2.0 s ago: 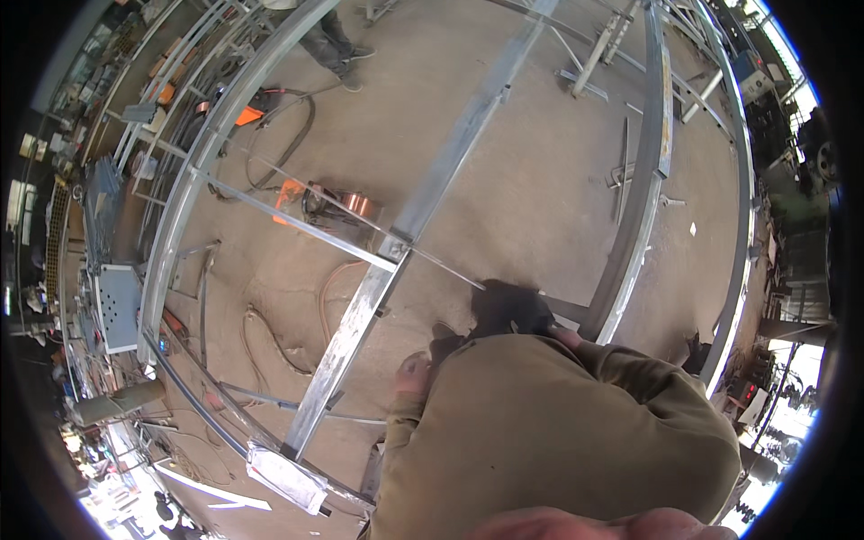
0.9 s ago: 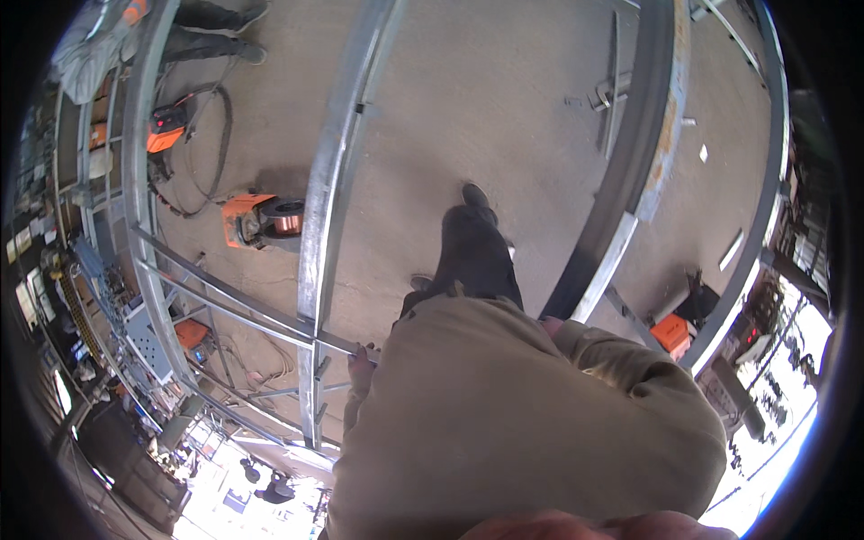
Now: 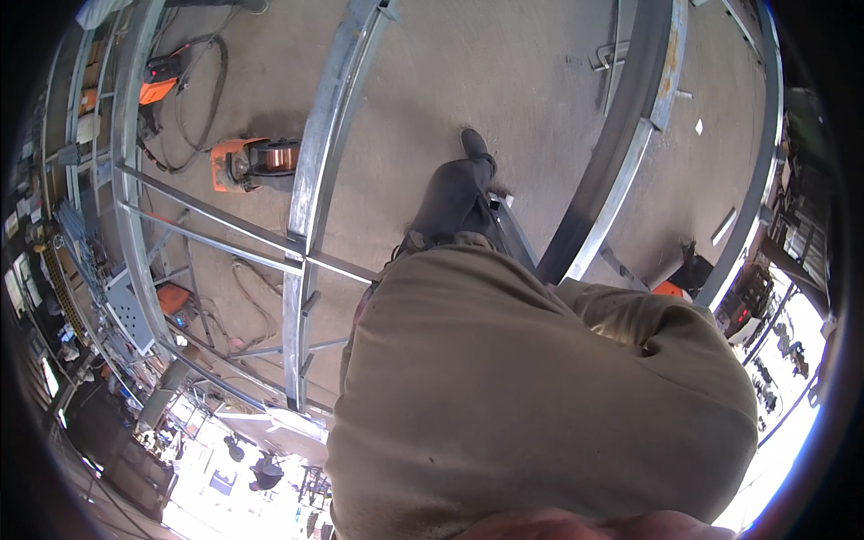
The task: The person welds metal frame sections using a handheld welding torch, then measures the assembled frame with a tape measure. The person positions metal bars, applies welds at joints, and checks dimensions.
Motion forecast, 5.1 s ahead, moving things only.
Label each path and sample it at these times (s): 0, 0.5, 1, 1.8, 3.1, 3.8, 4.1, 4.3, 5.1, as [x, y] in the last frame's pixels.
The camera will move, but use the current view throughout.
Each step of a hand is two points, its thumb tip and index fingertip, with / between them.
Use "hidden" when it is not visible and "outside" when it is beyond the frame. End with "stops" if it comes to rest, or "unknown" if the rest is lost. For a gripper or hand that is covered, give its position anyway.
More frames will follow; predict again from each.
left hand: [364, 290]/[361, 285] [364, 293]/[363, 287] [394, 293]/[394, 283] [419, 295]/[418, 280] [412, 99]/[402, 99] outside outside outside outside
right hand: [537, 300]/[538, 295] [516, 320]/[519, 313] [547, 295]/[544, 282] [567, 212]/[568, 204] [582, 127]/[582, 131] outside outside outside outside

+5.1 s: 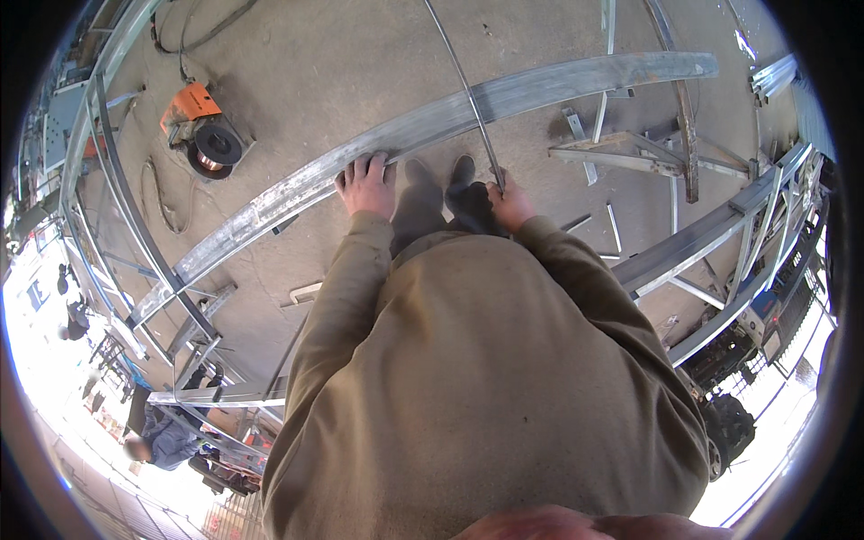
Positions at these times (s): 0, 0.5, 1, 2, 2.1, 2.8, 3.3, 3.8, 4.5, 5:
red-handled welding torch: hidden hidden hidden outside outside [255, 65] [198, 179] [191, 175] [231, 124] [213, 159]
galvanized square metal tube: [113, 192] [113, 192] [113, 192] [113, 192] [113, 192] [113, 192] [110, 203] [103, 217] [134, 214] [128, 200]
left hand: [392, 166]/[382, 153] [400, 163]/[393, 155] [396, 166]/[389, 154] [303, 208]/[281, 187] [300, 209]/[278, 190] [183, 255]/[177, 258] [170, 245]/[171, 249] [159, 262]/[162, 263] [176, 241]/[177, 241] [172, 239]/[172, 239]
right hand: [489, 184]/[496, 175] [502, 179]/[502, 166] [501, 184]/[514, 166] [295, 3]/[288, 3] outside [215, 85]/[219, 63] [180, 192]/[189, 175] [174, 192]/[182, 175] [188, 173]/[208, 160] [187, 188]/[199, 172]

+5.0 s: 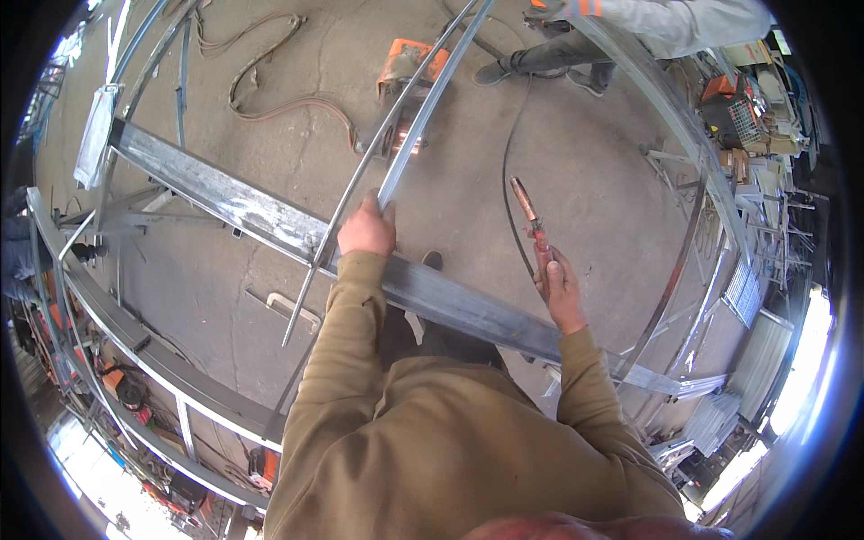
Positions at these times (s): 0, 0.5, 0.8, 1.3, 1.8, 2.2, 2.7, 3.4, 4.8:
red-handled welding torch: [540, 243] [497, 254] [495, 253] [438, 303] [423, 317] [423, 328] [427, 330] [440, 257] [341, 226]
galvanized square metal tube: [432, 101] [390, 148] [350, 183] [331, 217] stops
left hand: [393, 206]/[375, 194] [381, 196]/[371, 188] [378, 227]/[375, 208] [321, 289]/[305, 285] [331, 280]/[306, 279] [355, 284]/[351, 285] [389, 273]/[371, 281] [389, 266]/[371, 277] [387, 268]/[377, 277]
right hand: [549, 263]/[543, 249] [510, 269]/[504, 255] [507, 267]/[503, 255] [452, 316]/[449, 267] [447, 318]/[431, 286] [449, 320]/[430, 291] [453, 322]/[434, 293] [440, 291]/[438, 258] [357, 236]/[365, 218]

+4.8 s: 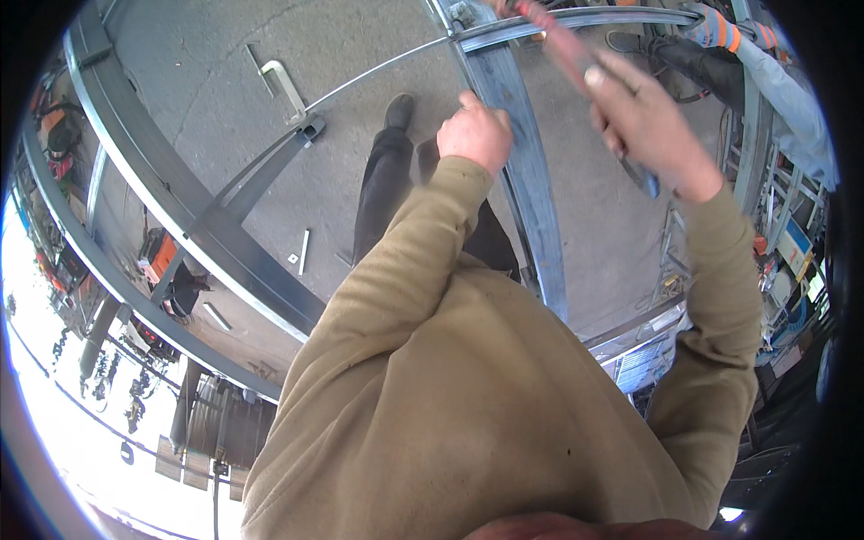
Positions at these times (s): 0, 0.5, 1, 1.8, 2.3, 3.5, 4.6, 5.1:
red-handled welding torch: [556, 38] [535, 115] [523, 109] [522, 99] [533, 107] [538, 88] [687, 424] [540, 431]
left hand: [495, 113]/[467, 112] [495, 112]/[469, 110] [495, 114]/[470, 111] [501, 119]/[468, 109] [494, 115]/[468, 112] [495, 115]/[469, 110] [459, 82]/[439, 89] [534, 150]/[515, 128]
right hand: [592, 70]/[575, 56] [557, 151]/[533, 146] [547, 145]/[526, 148] [548, 142]/[536, 142] [557, 149]/[538, 142] [564, 129]/[562, 120] [676, 427]/[690, 392] [536, 432]/[542, 420]

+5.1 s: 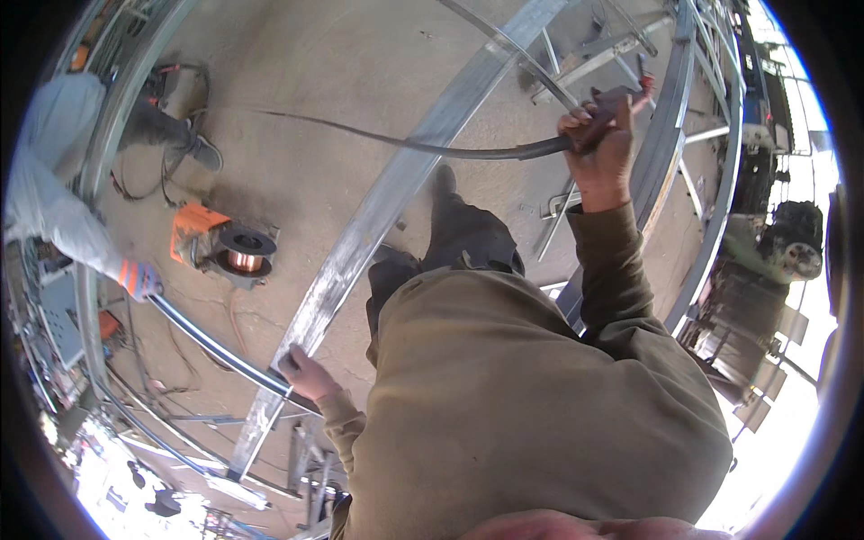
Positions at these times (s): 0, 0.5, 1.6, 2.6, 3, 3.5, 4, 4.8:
red-handled welding torch: [610, 112] [588, 115] [314, 202] [221, 369] [230, 361] [237, 360] stops
left hand: [294, 342]/[296, 347] [489, 101]/[471, 84] [314, 382]/[312, 383] [215, 358]/[215, 355] [209, 364]/[213, 359] [310, 248]/[299, 249] [414, 164]/[389, 161] [462, 143]/[425, 127]
right hand: [625, 95]/[599, 88] [597, 92]/[585, 92] [329, 204]/[312, 192] [262, 299]/[248, 276] [369, 205]/[361, 184] [476, 106]/[473, 83] [538, 105]/[539, 89] outside

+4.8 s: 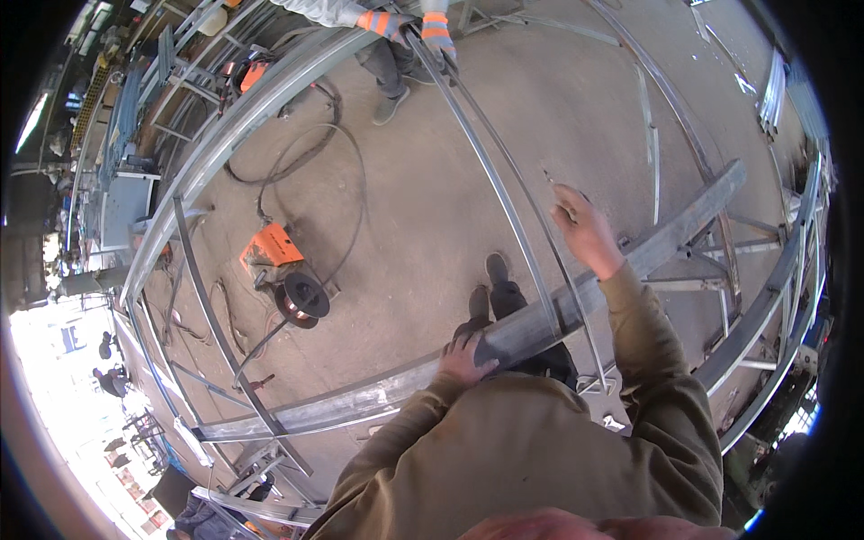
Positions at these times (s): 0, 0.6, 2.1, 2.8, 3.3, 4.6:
galvanized square metal tube: [494, 175] [494, 175] [494, 175] [494, 175] [494, 175] [505, 217]
small metal measuring square: hidden hidden [612, 186] [591, 318] [584, 310] [580, 318]
left hand: [496, 364]/[478, 329] [497, 366]/[478, 346] [498, 372]/[490, 339] [563, 333]/[571, 303] [558, 330]/[560, 309] [551, 256]/[545, 264]
right hand: [556, 211]/[559, 191] [485, 63]/[483, 64] [619, 185]/[618, 186] [603, 322]/[598, 315] [595, 314]/[593, 308] [585, 321]/[582, 320]

